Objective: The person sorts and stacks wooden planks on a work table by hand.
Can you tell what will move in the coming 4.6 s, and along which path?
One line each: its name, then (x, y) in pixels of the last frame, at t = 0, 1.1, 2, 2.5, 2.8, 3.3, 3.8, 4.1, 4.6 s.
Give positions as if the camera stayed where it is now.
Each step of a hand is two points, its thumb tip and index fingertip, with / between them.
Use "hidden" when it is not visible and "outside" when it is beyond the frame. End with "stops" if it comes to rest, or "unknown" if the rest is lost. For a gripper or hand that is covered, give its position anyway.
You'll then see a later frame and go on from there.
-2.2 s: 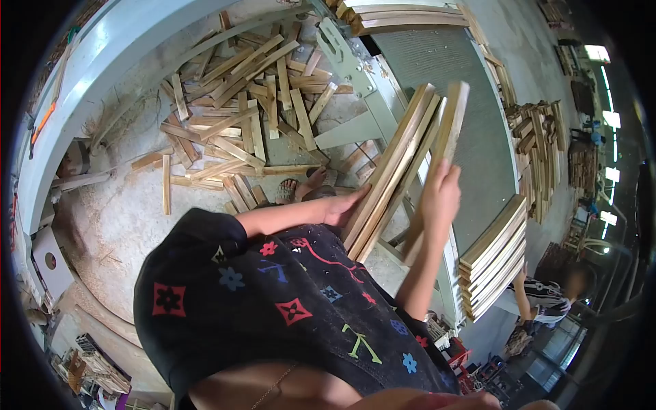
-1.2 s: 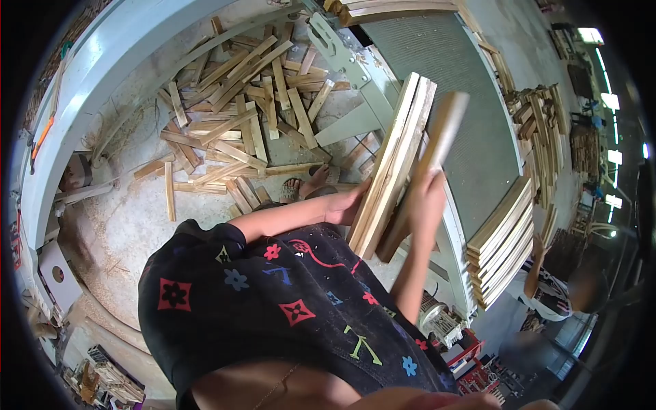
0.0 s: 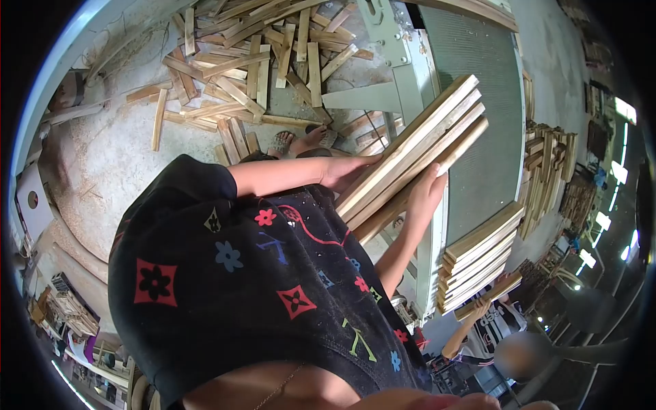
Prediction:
bundle of wooden planks: (412, 156) (457, 184) (417, 153) (420, 162) (415, 162) (395, 171) (390, 156) (390, 152) (392, 151)
left hand: (382, 156)/(390, 183) (455, 123)/(471, 156) (396, 125)/(420, 159) (391, 144)/(421, 180) (390, 140)/(418, 172) (362, 139)/(380, 164) (361, 149)/(378, 176) (358, 140)/(374, 167) (352, 133)/(375, 172)
right hand: (437, 166)/(429, 174) (425, 285)/(482, 229) (345, 249)/(409, 213) (328, 243)/(360, 223) (337, 231)/(359, 226) (412, 308)/(457, 300) (466, 195)/(454, 177) (400, 167)/(418, 161) (355, 156)/(383, 134)

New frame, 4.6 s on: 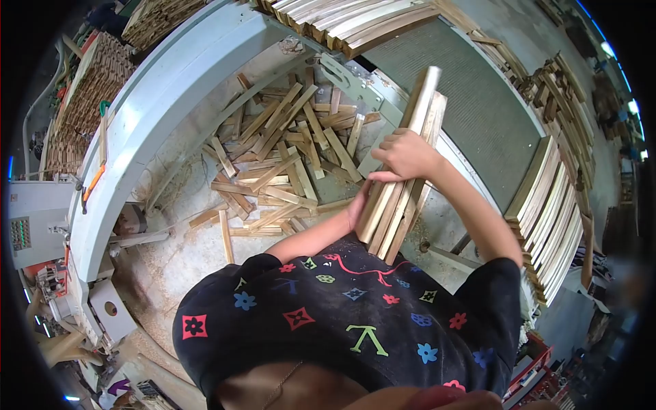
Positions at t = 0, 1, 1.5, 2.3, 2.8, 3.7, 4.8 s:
bundle of wooden planks: (404, 166) (409, 166) (415, 168) (420, 172) (426, 172) (407, 52) (395, 36)
left hand: (372, 172)/(407, 193) (382, 171)/(414, 196) (394, 183)/(418, 201) (390, 178)/(421, 203) (403, 186)/(422, 201) (330, 171)/(342, 180) (308, 202)/(310, 206)
right hand: (370, 178)/(386, 156) (372, 178)/(379, 151) (452, 141)/(453, 155) (424, 118)/(455, 112) (456, 127)/(460, 132) (419, 24)/(447, 41) (522, 170)/(543, 181)

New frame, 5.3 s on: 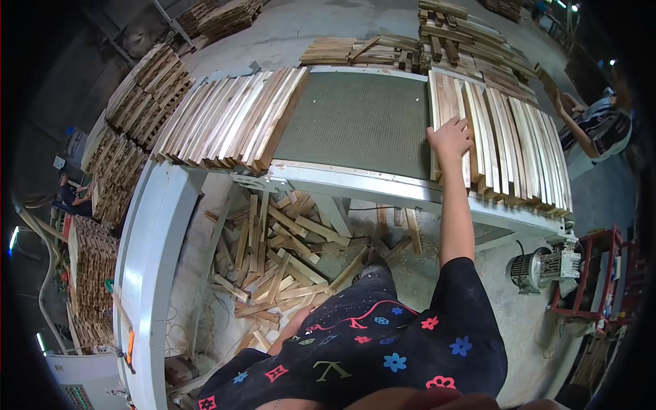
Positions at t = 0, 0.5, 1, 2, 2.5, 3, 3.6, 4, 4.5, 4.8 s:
bundle of wooden planks: (449, 125) (407, 171) (357, 208) (353, 216) (355, 232) (372, 221) (289, 117) (278, 119) stops
bundle of wooden planks: (480, 138) (480, 138) (480, 138) (480, 138) (480, 138) (480, 138) (480, 138) (480, 138) (464, 129) (462, 131)
left hand: (305, 303)/(315, 305) (355, 226)/(389, 233) (332, 212)/(377, 205) (341, 224)/(375, 219) (342, 242)/(390, 240) (356, 241)/(392, 247) (292, 279)/(311, 277) (302, 343)/(311, 349) (288, 274)/(292, 277) (314, 269)/(322, 274)
right hand: (433, 131)/(462, 119) (390, 189)/(420, 157) (366, 287)/(375, 235) (332, 201)/(329, 175) (346, 169)/(374, 167) (382, 188)/(399, 187) (278, 98)/(312, 78) (409, 117)/(431, 100) (448, 145)/(472, 137) (447, 151)/(474, 137)

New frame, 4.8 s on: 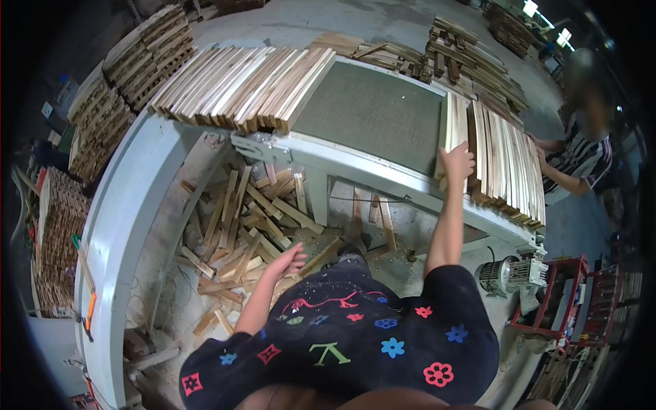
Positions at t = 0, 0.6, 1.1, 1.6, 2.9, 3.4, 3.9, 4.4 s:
bundle of wooden planks: (455, 138) (363, 187) (367, 182) (368, 179) (350, 209) (359, 157) (362, 205) (368, 175)
left hand: (298, 243)/(303, 251) (335, 187)/(380, 188) (341, 176)/(378, 172) (335, 169)/(380, 165) (322, 203)/(352, 201) (352, 196)/(374, 190) (336, 226)/(372, 231) (328, 176)/(377, 174)
right hand: (442, 151)/(468, 144) (353, 274)/(359, 239) (362, 255)/(377, 222) (363, 265)/(398, 226) (369, 190)/(343, 167) (344, 176)/(378, 152) (368, 213)/(374, 196) (406, 201)/(392, 196)

